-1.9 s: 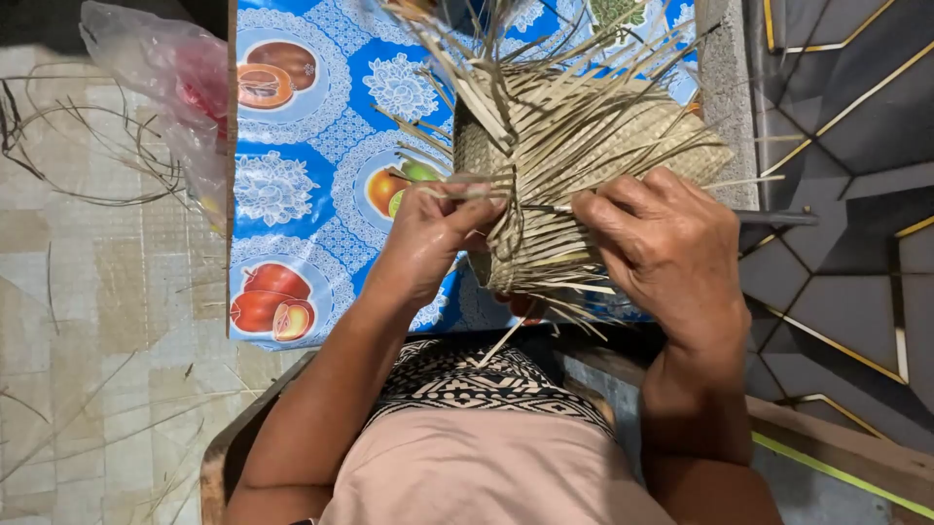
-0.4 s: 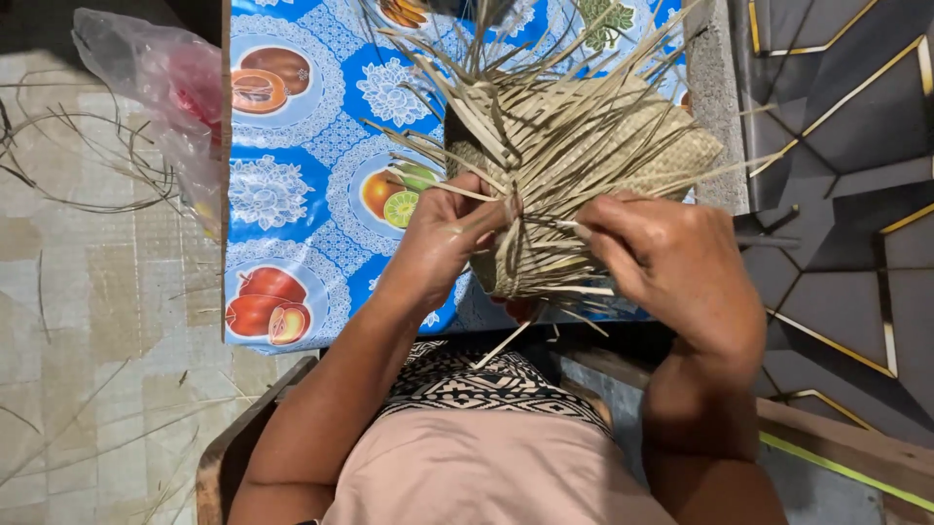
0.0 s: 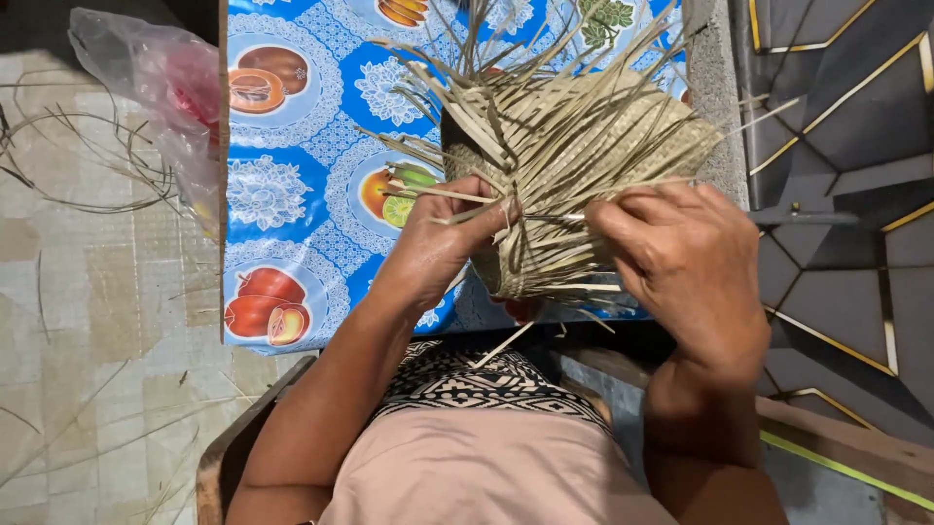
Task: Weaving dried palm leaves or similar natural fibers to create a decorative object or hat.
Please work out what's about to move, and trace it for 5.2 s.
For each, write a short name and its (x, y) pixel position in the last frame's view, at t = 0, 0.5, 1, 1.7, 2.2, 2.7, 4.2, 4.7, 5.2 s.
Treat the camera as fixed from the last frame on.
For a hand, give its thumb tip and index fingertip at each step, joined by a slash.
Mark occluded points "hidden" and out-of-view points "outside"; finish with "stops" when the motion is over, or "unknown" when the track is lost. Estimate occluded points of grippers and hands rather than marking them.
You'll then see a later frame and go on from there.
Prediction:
thin metal weaving tool: (766, 217) (849, 233) (851, 243) (818, 194) (789, 152) (766, 133) (744, 112) (711, 105) (714, 115)
left hand: (518, 205)/(497, 219) (497, 193)/(495, 217) (515, 186)/(517, 203) (515, 207)/(507, 210) (507, 215)/(482, 234) (515, 219)/(501, 232) (516, 216)/(493, 231) (517, 223)/(508, 228) (527, 223)/(507, 235)
right hand: (610, 219)/(603, 224) (695, 187)/(671, 197) (693, 186)/(680, 200) (725, 214)/(713, 214) (574, 169)/(591, 180) (577, 174)/(585, 179) (558, 178)/(579, 179) (561, 181)/(572, 184) (553, 194)/(577, 193)

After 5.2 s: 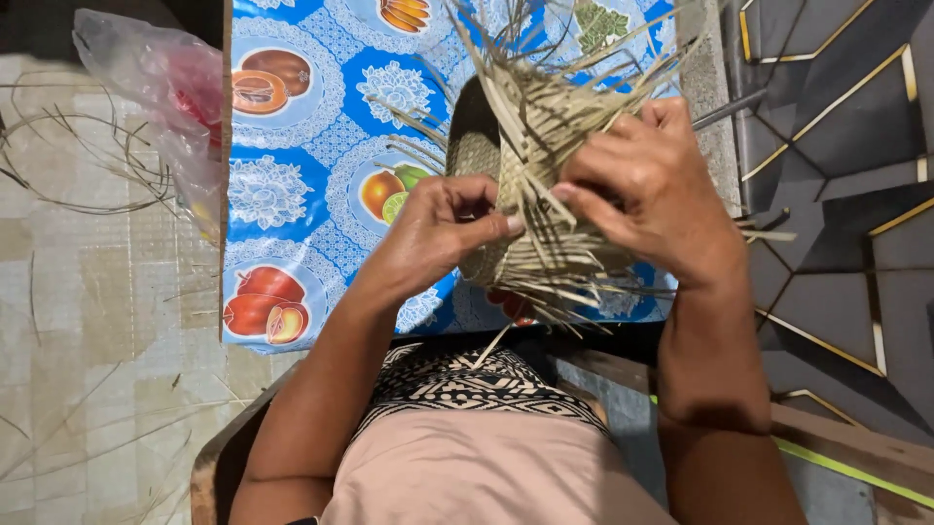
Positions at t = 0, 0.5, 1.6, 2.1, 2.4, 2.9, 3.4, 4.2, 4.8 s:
woven palm-leaf basket: (549, 168) (550, 145) (544, 153) stops
thin metal weaving tool: (706, 120) (718, 160) (646, 227) (651, 218) (650, 211) (651, 208) (652, 210) (763, 210) (584, 210)
left hand: (526, 223)/(506, 235) (502, 202)/(514, 195) (429, 247)/(425, 242) (448, 244)/(447, 238) (461, 240)/(454, 236) (463, 242)/(456, 233) (467, 241)/(460, 231) (455, 207)/(445, 213) (471, 213)/(474, 228)
right hand: (551, 195)/(574, 195) (542, 184)/(566, 182) (494, 225)/(515, 230) (499, 225)/(518, 230) (505, 225)/(517, 231) (510, 228)/(522, 234) (510, 228)/(523, 228) (613, 180)/(607, 189) (554, 203)/(551, 193)

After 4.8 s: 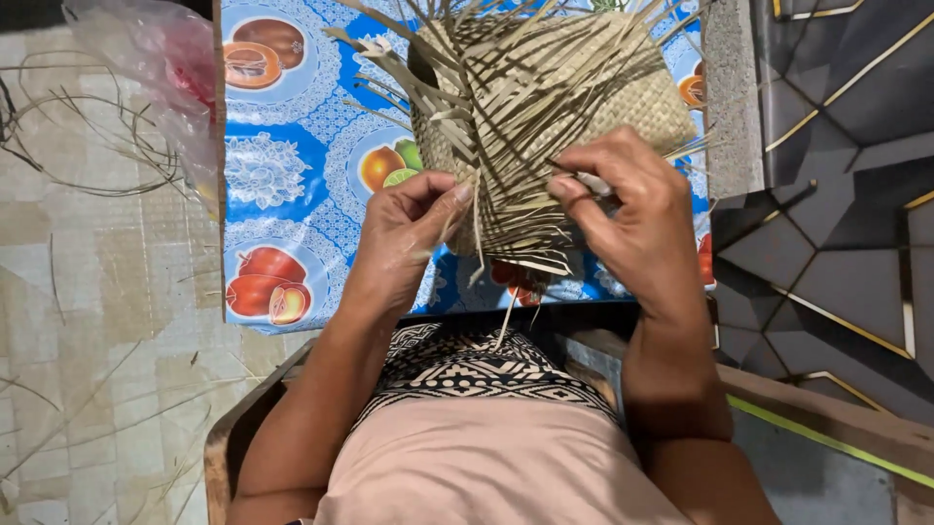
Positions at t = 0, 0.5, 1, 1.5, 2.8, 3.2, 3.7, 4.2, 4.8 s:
thin metal weaving tool: (590, 182) (594, 161) (650, 147) (757, 128) (734, 106) (711, 101) (693, 107) (693, 113) (688, 119)
left hand: (469, 188)/(472, 203) (476, 204)/(474, 189) (478, 180)/(463, 151) (462, 166)/(481, 160) (461, 156)/(471, 181) (466, 162)/(477, 183) (442, 167)/(435, 163) (446, 169)/(447, 171) (450, 195)/(454, 199)
right hand: (557, 175)/(554, 165) (565, 153)/(564, 151) (653, 141)/(646, 116) (561, 141)/(564, 150) (556, 136)/(560, 150) (533, 160)/(550, 150) (524, 156)/(536, 153) (519, 153)/(534, 151) (523, 163)/(534, 160)

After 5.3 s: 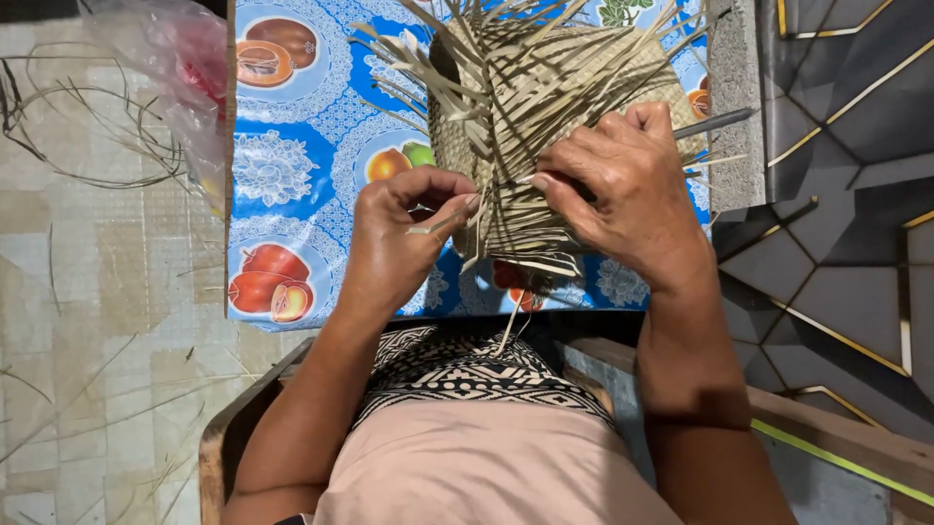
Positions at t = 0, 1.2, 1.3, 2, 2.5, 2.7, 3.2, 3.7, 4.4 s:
thin metal weaving tool: (692, 128) (800, 152) (817, 152) (598, 156) (611, 151) (601, 158) (605, 153) (585, 152) (754, 184)
left hand: (479, 200)/(477, 196) (467, 192)/(459, 192) (480, 186)/(472, 196) (482, 179)/(468, 184) (493, 188)/(488, 176) (489, 178)/(488, 180) (506, 192)/(497, 191) (456, 104)/(464, 131) (481, 148)/(475, 181)
right hand: (536, 173)/(544, 175) (625, 146)/(628, 155) (651, 139)/(646, 151) (562, 152)/(564, 155) (581, 141)/(578, 148) (569, 148)/(567, 155) (571, 144)/(566, 153) (547, 148)/(549, 151) (560, 176)/(586, 202)

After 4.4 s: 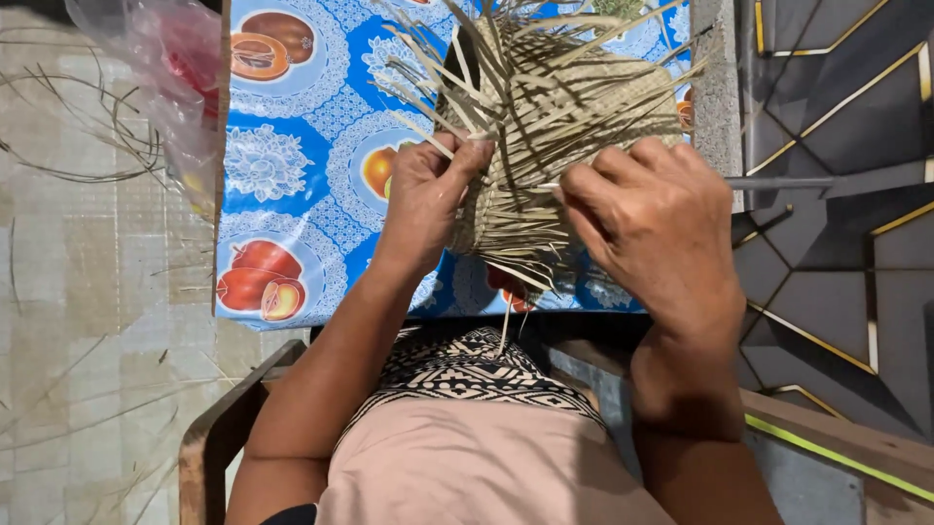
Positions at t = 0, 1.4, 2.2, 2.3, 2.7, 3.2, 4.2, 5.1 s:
woven palm-leaf basket: (558, 139) (567, 134) (622, 100) (642, 97) (623, 123) (594, 155) stops
thin metal weaving tool: (747, 184) (725, 135) hidden hidden hidden (677, 232) (666, 234) (662, 223)
left hand: (484, 144)/(477, 177) (510, 145)/(499, 154) (470, 119)/(514, 100) (480, 128)/(516, 102) (491, 148)/(494, 124) (479, 182)/(480, 168) (464, 217)/(466, 211) (468, 220)/(468, 209)
right hand: (562, 173)/(587, 199) (582, 96)/(588, 112) (741, 85)/(729, 89) (763, 82)/(753, 86) (702, 124)/(703, 139) (527, 206)/(535, 200) (525, 216)/(533, 222) (527, 217)/(533, 224)

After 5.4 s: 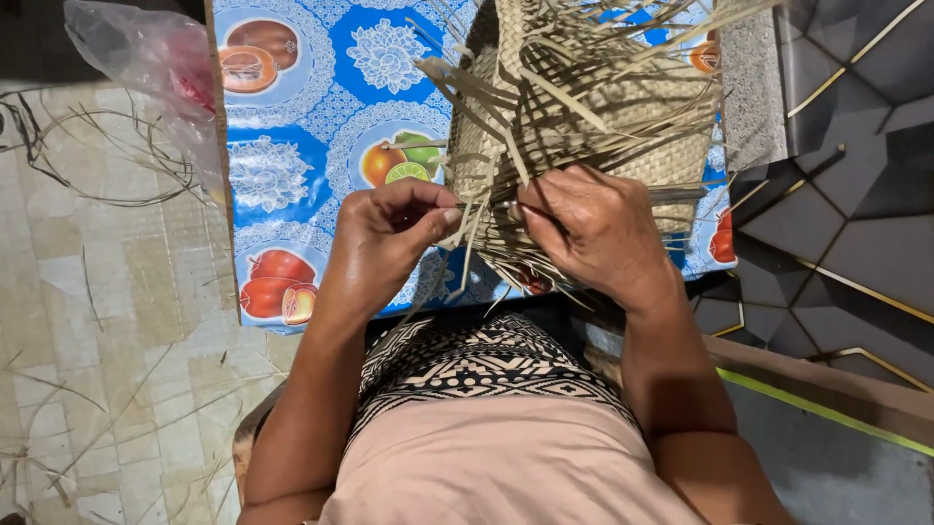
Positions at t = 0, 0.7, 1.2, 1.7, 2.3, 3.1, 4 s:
woven palm-leaf basket: (581, 128) (582, 128) (581, 128) (575, 130) (572, 123) (570, 120) (550, 124)
thin metal weaving tool: (665, 195) (668, 196) (673, 205) (720, 214) (810, 230) hidden (770, 190)
left hand: (456, 216)/(456, 204) (457, 213)/(457, 202) (466, 197)/(463, 175) (490, 191)/(491, 181) (476, 187)/(468, 183) (481, 193)/(480, 190) (478, 166)/(453, 222)
right hand: (520, 204)/(530, 213) (523, 205)/(530, 211) (520, 210)/(528, 210) (568, 206)/(551, 204) (660, 174)/(650, 191) (706, 189)/(692, 184) (568, 171)/(587, 193)

